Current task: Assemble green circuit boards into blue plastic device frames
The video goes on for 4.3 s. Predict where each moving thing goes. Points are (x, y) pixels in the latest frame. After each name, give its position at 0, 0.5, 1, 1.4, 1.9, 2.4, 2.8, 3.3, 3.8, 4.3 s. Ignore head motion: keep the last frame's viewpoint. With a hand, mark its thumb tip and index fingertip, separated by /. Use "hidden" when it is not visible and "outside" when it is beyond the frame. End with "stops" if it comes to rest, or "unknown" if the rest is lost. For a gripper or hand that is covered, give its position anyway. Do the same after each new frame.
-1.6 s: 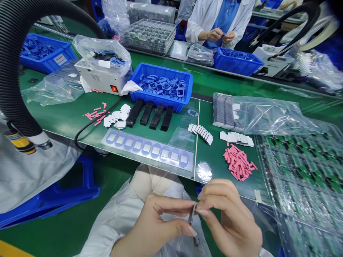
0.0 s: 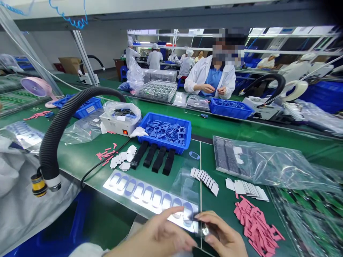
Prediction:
small dark display panel: (203, 228) (202, 225) (202, 226) (202, 225) (203, 225) (203, 226) (211, 253) outside outside outside
blue plastic device frame: hidden hidden hidden (170, 122) (169, 120) (189, 198) outside outside outside outside
left hand: (183, 242)/(187, 209) (169, 129)/(168, 124) (170, 126)/(169, 124) (171, 119)/(173, 118) (168, 118)/(171, 118) (186, 206)/(185, 169) outside/(175, 214) outside/(161, 232) outside/(163, 234) outside/(188, 252)
right hand: (207, 240)/(200, 225) (207, 233)/(202, 220) (209, 233)/(202, 221) (210, 231)/(203, 221) (210, 232)/(204, 220) (207, 231)/(201, 220) outside/(213, 254) outside outside outside

